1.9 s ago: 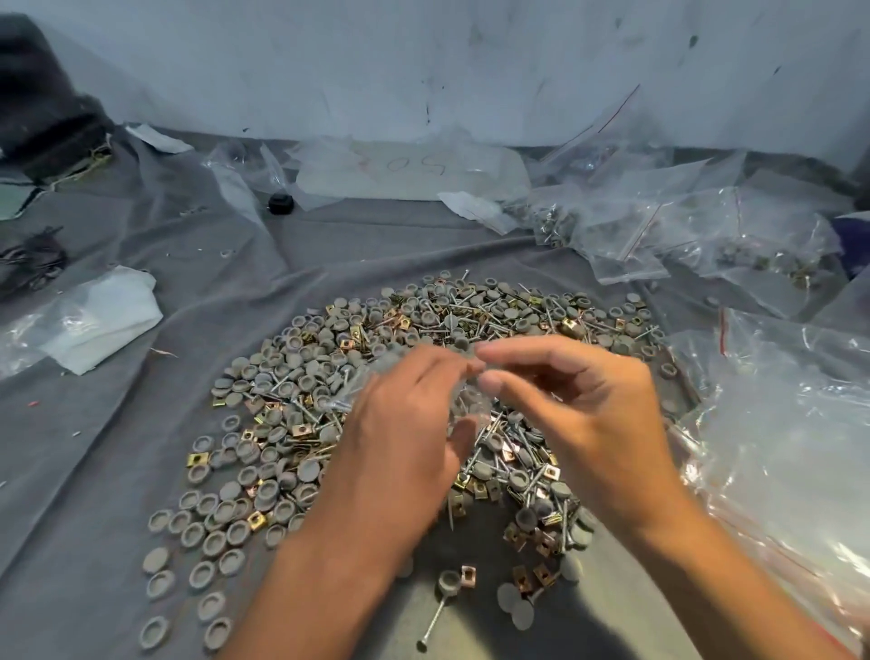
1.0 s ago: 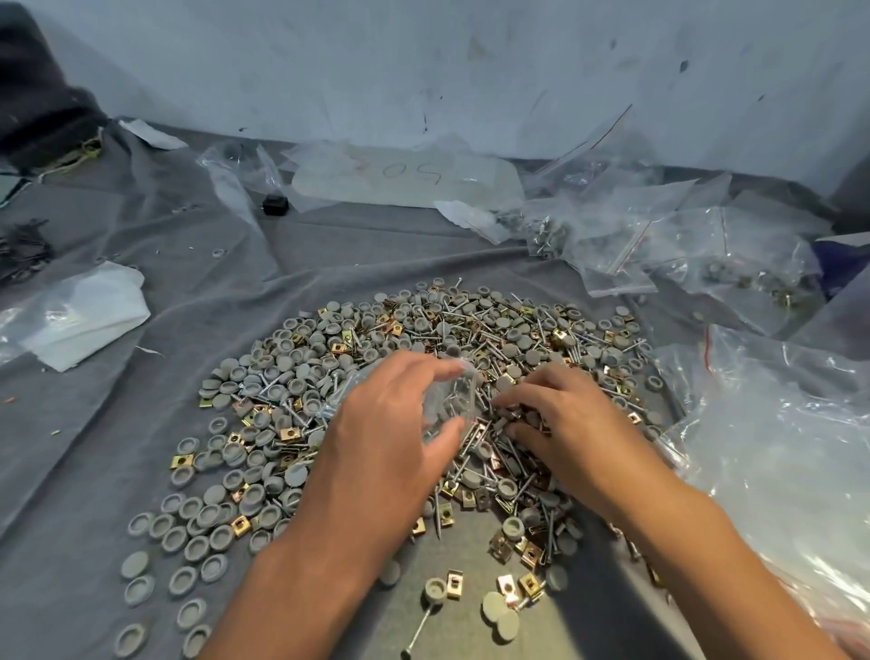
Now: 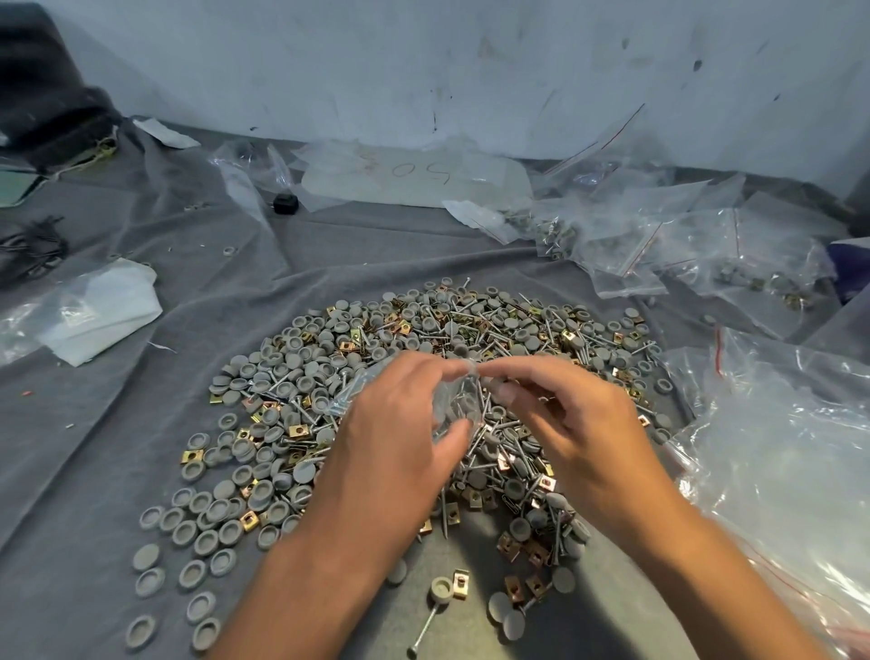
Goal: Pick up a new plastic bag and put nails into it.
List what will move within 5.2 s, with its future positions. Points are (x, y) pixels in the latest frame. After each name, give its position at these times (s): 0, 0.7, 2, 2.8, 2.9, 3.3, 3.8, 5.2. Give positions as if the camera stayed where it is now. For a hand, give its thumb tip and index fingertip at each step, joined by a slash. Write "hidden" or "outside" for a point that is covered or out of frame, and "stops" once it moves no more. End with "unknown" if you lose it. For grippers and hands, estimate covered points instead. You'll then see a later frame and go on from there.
clear zip bag with red seal: (455, 399) (456, 401) (444, 396) (468, 438) (467, 444) (478, 436) (476, 441) (479, 448)
left hand: (478, 427)/(474, 363) (482, 432)/(478, 363) (475, 422)/(470, 361) (440, 379)/(421, 335) (442, 381)/(421, 339) (441, 372)/(424, 346) (462, 392)/(438, 344) (464, 390)/(443, 347)
right hand: (497, 393)/(476, 368) (527, 378)/(520, 354) (470, 389)/(466, 369) (524, 371)/(518, 364) (516, 376)/(514, 381) (538, 362)/(520, 369) (507, 376)/(498, 377) (513, 385)/(520, 338)

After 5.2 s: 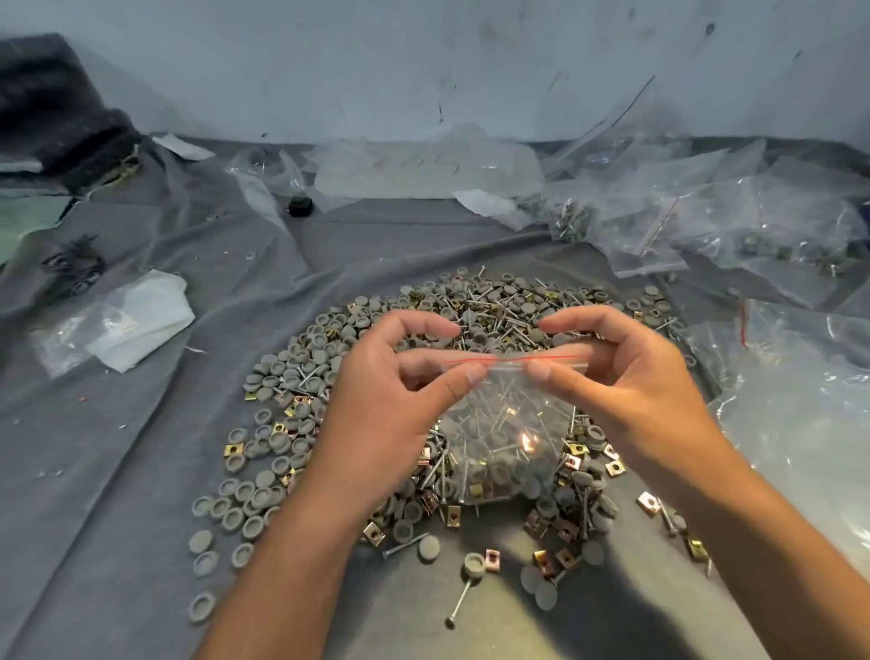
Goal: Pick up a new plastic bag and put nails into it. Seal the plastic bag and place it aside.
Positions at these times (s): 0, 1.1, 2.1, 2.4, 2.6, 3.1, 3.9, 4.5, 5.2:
clear zip bag with red seal: (500, 430) (622, 177) hidden hidden hidden hidden hidden hidden hidden
clear zip bag with red seal: hidden hidden hidden (612, 337) (518, 340) (510, 352) (488, 372) (473, 352) (475, 371)
left hand: (482, 375)/(460, 335) (441, 324)/(428, 304) (468, 346)/(455, 322) (558, 392)/(547, 369) (513, 369)/(510, 360) (492, 363)/(484, 360) (454, 381)/(473, 368) (466, 399)/(453, 330) (481, 407)/(478, 343)
right hand: (529, 368)/(534, 322) (676, 141)/(680, 135) (822, 454)/(806, 448) (612, 316)/(585, 333) (519, 324)/(504, 347) (505, 360)/(526, 349) (510, 373)/(510, 380) (497, 516)/(520, 487) (516, 440)/(504, 442)

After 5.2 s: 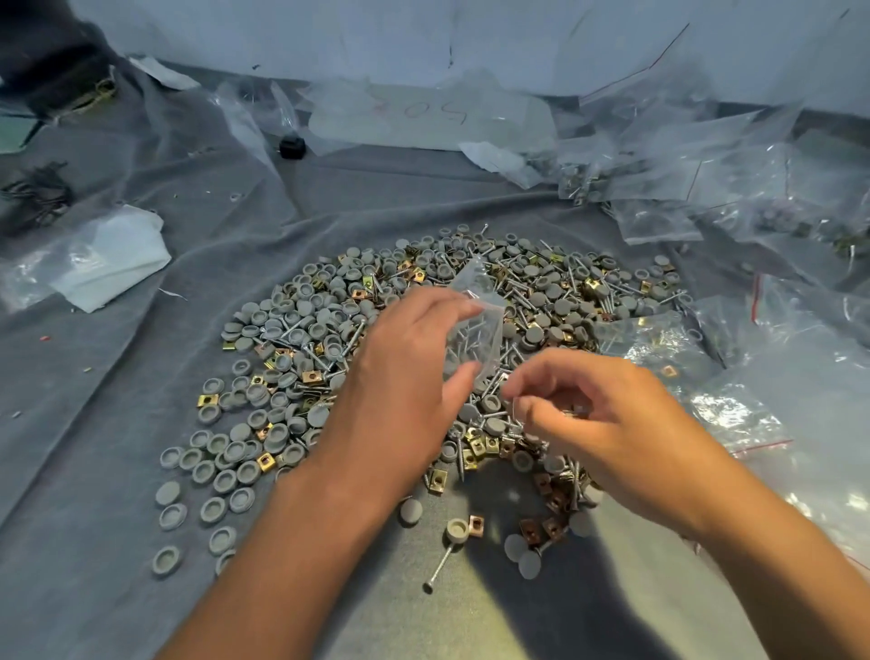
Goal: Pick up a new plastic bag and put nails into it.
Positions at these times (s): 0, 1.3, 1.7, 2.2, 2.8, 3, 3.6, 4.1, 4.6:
right hand: (514, 402)/(502, 403) (510, 504)/(516, 465) (500, 436)/(476, 444) (473, 452)/(453, 432) (511, 333)/(521, 313) (496, 336)/(501, 318) (459, 456)/(459, 444) (473, 477)/(481, 473) (498, 344)/(503, 321)

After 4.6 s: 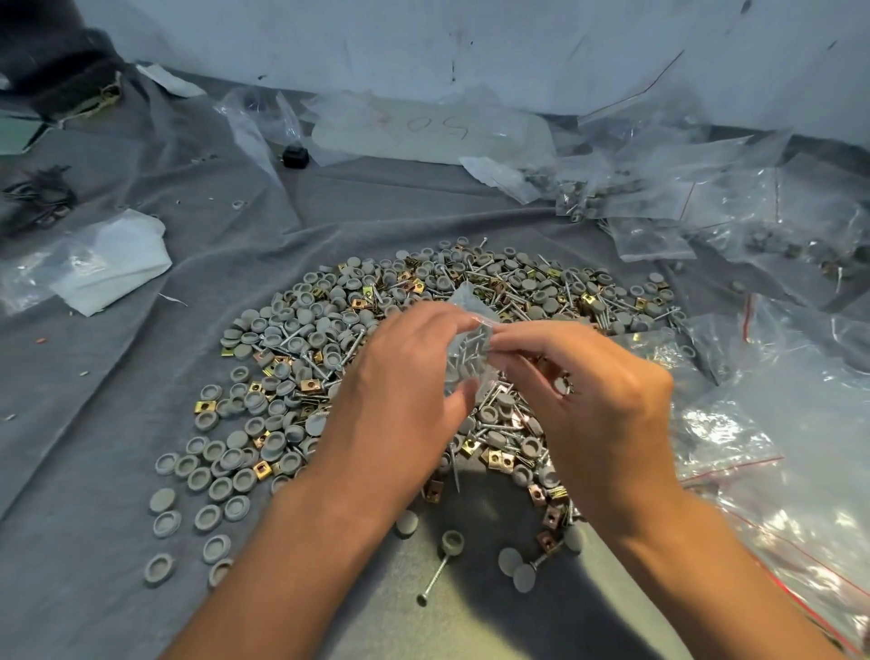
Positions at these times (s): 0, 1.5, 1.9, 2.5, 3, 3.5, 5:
right hand: (497, 358)/(502, 335) (492, 364)/(495, 352) (487, 357)/(493, 355) (482, 446)/(499, 442) (483, 424)/(495, 417) (499, 391)/(498, 387) (490, 415)/(494, 394)

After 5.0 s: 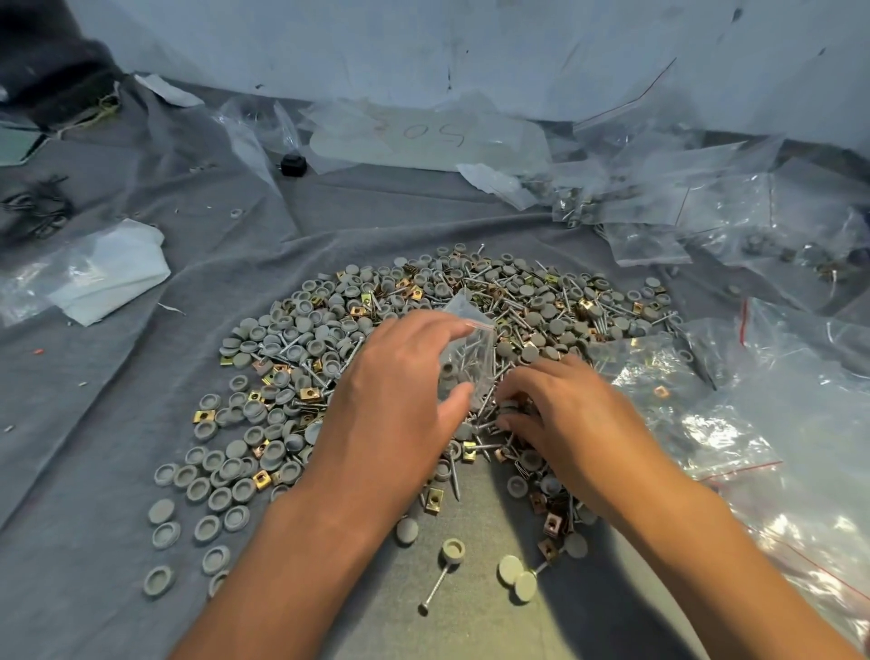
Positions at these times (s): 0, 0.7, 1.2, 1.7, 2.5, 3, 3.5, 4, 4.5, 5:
small bunch of steel nails: hidden hidden hidden hidden hidden hidden (505, 436) (502, 387) (487, 340) hidden
right hand: (489, 422)/(493, 400) (510, 347)/(518, 324) (517, 416)/(514, 389) (547, 360)/(546, 362) (544, 379)/(549, 372) (487, 350)/(490, 332) (501, 428)/(497, 411) (519, 387)/(518, 391) (508, 346)/(509, 328) (473, 366)/(482, 342)

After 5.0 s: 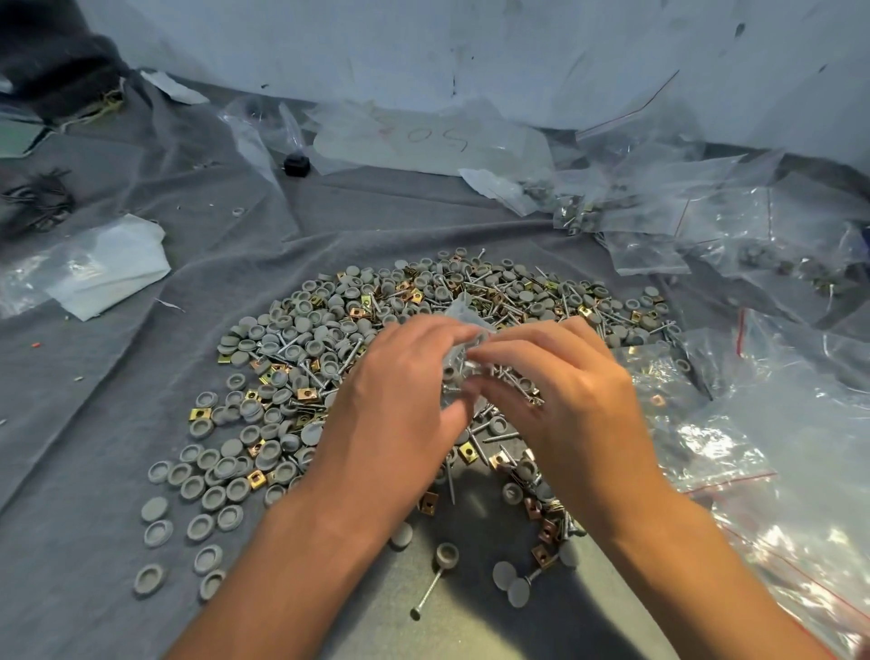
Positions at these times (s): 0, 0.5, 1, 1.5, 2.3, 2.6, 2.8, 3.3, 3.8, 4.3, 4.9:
clear zip bag with red seal: (461, 351) (465, 351) (466, 351) (468, 352) (464, 351) (463, 351) (464, 350) (465, 356) (472, 360) (491, 346) (487, 359)
left hand: (474, 402)/(475, 329) (479, 397)/(474, 323) (477, 397)/(472, 324) (481, 400)/(475, 325) (475, 396)/(473, 323) (473, 397)/(470, 323) (474, 397)/(471, 323) (473, 397)/(473, 324) (481, 392)/(479, 320) (455, 311)/(432, 273) (452, 300)/(420, 261)
right hand: (472, 370)/(481, 347) (498, 428)/(501, 420) (516, 410)/(500, 392) (498, 365)/(492, 353) (497, 417)/(486, 391) (503, 410)/(500, 396) (508, 399)/(500, 392) (495, 359)/(491, 344) (517, 368)/(495, 343) (528, 320)/(541, 308) (554, 302)/(548, 315)

